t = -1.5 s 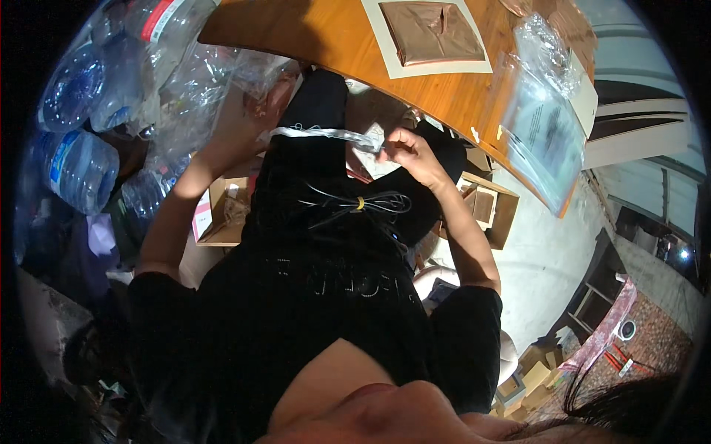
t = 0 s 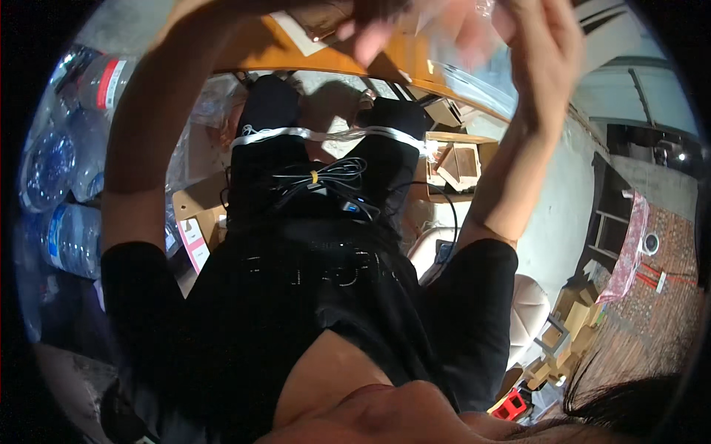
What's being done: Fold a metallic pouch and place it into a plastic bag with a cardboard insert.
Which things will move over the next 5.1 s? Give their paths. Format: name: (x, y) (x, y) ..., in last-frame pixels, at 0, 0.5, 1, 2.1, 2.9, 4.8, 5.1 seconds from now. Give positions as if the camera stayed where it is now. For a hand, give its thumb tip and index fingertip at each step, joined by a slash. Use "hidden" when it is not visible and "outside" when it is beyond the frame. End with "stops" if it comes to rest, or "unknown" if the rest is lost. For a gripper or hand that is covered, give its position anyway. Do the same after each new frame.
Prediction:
white ribbon strand: hidden (408, 23) hidden (342, 11) (361, 39) (394, 67) hidden
left hand: outside outside outside (341, 25)/(356, 17) (356, 49)/(368, 42) (339, 60)/(359, 60) (249, 134)/(248, 123)
right hand: outside outside (396, 16)/(376, 25) (352, 65)/(338, 60) (356, 81)/(353, 74) (408, 47)/(414, 41) outside

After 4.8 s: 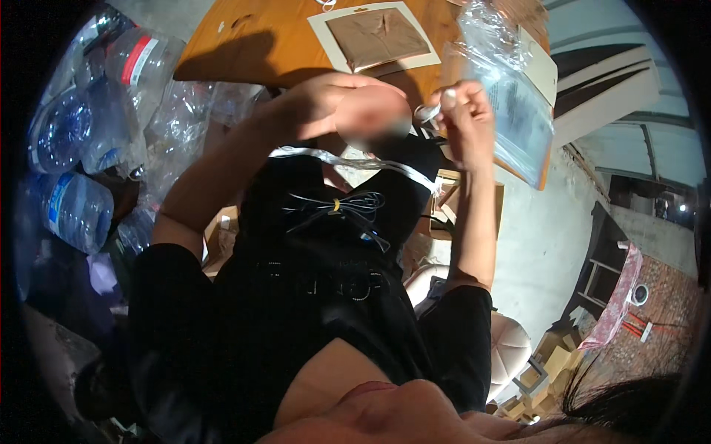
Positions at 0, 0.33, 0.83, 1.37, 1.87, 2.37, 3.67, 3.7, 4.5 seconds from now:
bundle of white ribbons: (351, 163) (346, 162) (344, 161) (350, 156) (346, 150) (352, 155) (358, 156) (359, 155) (367, 159)
white ribbon strand: hidden hidden hidden hidden hidden hidden (365, 146) (366, 145) (429, 140)
left hand: (377, 97)/(395, 99) (270, 146)/(271, 134) (221, 156)/(219, 150) (175, 137)/(178, 134) (196, 130)/(197, 121) (289, 135)/(289, 128) (361, 144)/(358, 144) (361, 143)/(357, 143) (417, 152)/(407, 156)
right hand: (444, 96)/(450, 91) (478, 6)/(481, 1) (445, 192)/(443, 190) (443, 190)/(443, 186) (448, 189)/(451, 186) (443, 195)/(446, 192) (386, 168)/(385, 152) (381, 167)/(379, 150) (430, 138)/(428, 140)

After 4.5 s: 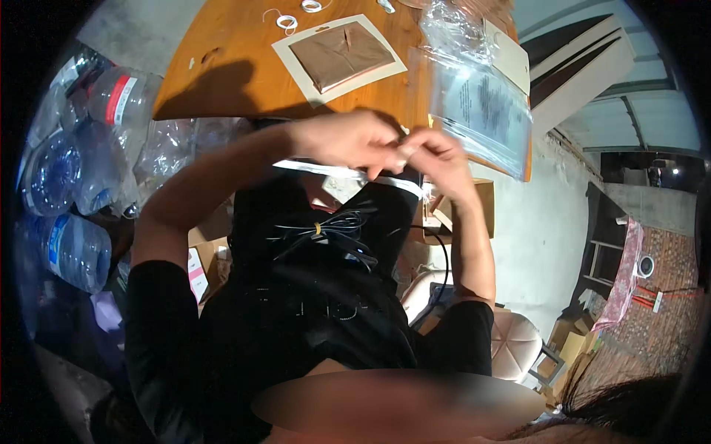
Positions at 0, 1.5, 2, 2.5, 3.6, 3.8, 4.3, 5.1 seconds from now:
white ribbon strand: (404, 149) (388, 38) outside outside (375, 101) (383, 136) (349, 70) (355, 13)
left hand: (393, 163)/(385, 168) outside outside outside (374, 121)/(383, 117) (387, 150)/(403, 141) (348, 67)/(358, 76) (360, 3)/(343, 2)
right hand: (405, 147)/(404, 149) (401, 63)/(398, 42) (426, 87)/(406, 50) (399, 109)/(389, 74) (377, 151)/(379, 151) (411, 117)/(405, 114) (418, 113)/(412, 118) (393, 202)/(392, 200)

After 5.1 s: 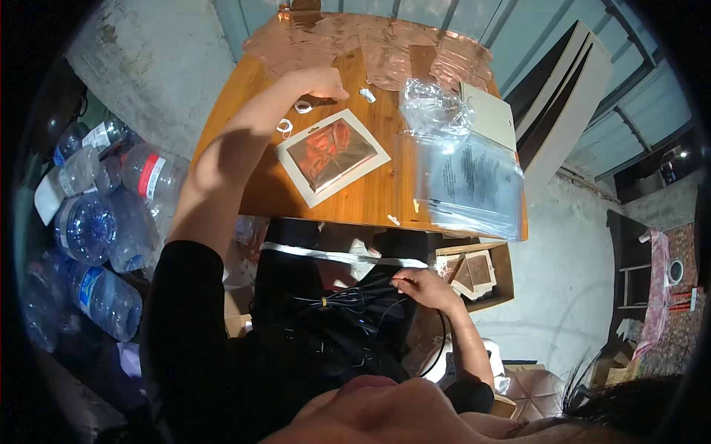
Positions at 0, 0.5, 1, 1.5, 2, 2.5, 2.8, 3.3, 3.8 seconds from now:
bundle of white ribbons: (347, 258) (347, 258) (347, 258) (344, 257) (343, 258) (331, 256) (333, 259) (345, 259) (349, 265)
white ribbon strand: (337, 110) (341, 88) (338, 96) hidden hidden hidden hidden hidden hidden
left hand: (343, 96)/(329, 97) (341, 97)/(332, 97) (341, 97)/(332, 80) (342, 84)/(342, 64) (276, 255)/(277, 250) (280, 262)/(279, 251) (282, 259)/(282, 249) (311, 262)/(314, 251) (380, 261)/(378, 257)
right hand: (395, 283)/(395, 281) (393, 284)/(395, 284) (403, 283)/(399, 284) (427, 277)/(426, 272) (412, 267)/(413, 264) (381, 261)/(378, 258) (379, 262)/(378, 259) (387, 256)/(386, 256) (396, 257)/(391, 257)

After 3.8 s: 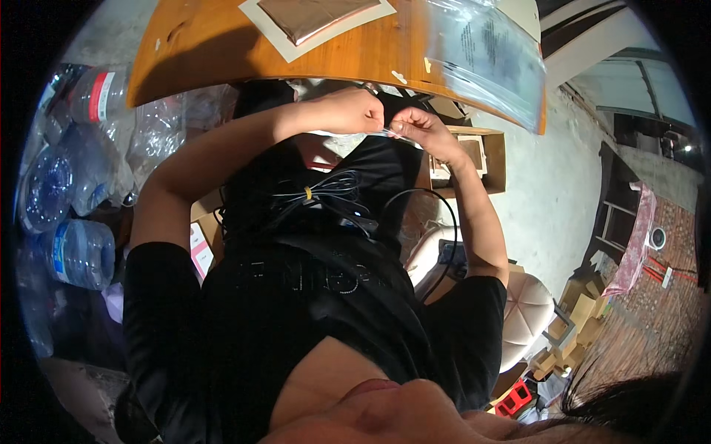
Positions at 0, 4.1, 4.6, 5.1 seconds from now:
white ribbon strand: (386, 130) hidden (394, 33) outside
left hand: (376, 130)/(372, 126) outside/(476, 8) (357, 25)/(377, 27) outside/(404, 5)
right hand: (395, 126)/(388, 126) (453, 54)/(447, 40) (442, 19)/(426, 5) (383, 42)/(372, 27)

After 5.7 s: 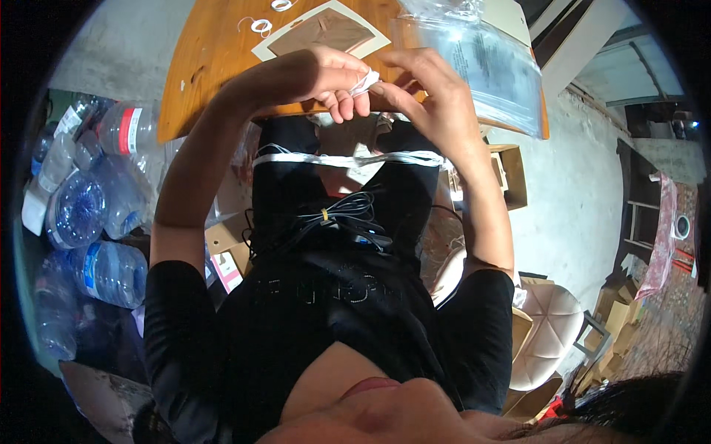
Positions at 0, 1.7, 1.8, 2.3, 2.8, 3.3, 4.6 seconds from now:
white ribbon strand: hidden hidden hidden hidden (421, 159) (392, 79) (405, 15)
left hand: (364, 78)/(364, 94) (268, 166)/(264, 150) (268, 166)/(264, 151) (268, 166)/(264, 152) (307, 156)/(317, 133) (522, 44)/(517, 44) outside
right hand: (386, 86)/(387, 66) (413, 169)/(414, 163) (409, 169)/(410, 162) (408, 167)/(410, 162) (426, 162)/(425, 157) (515, 50)/(436, 26) (447, 22)/(438, 19)

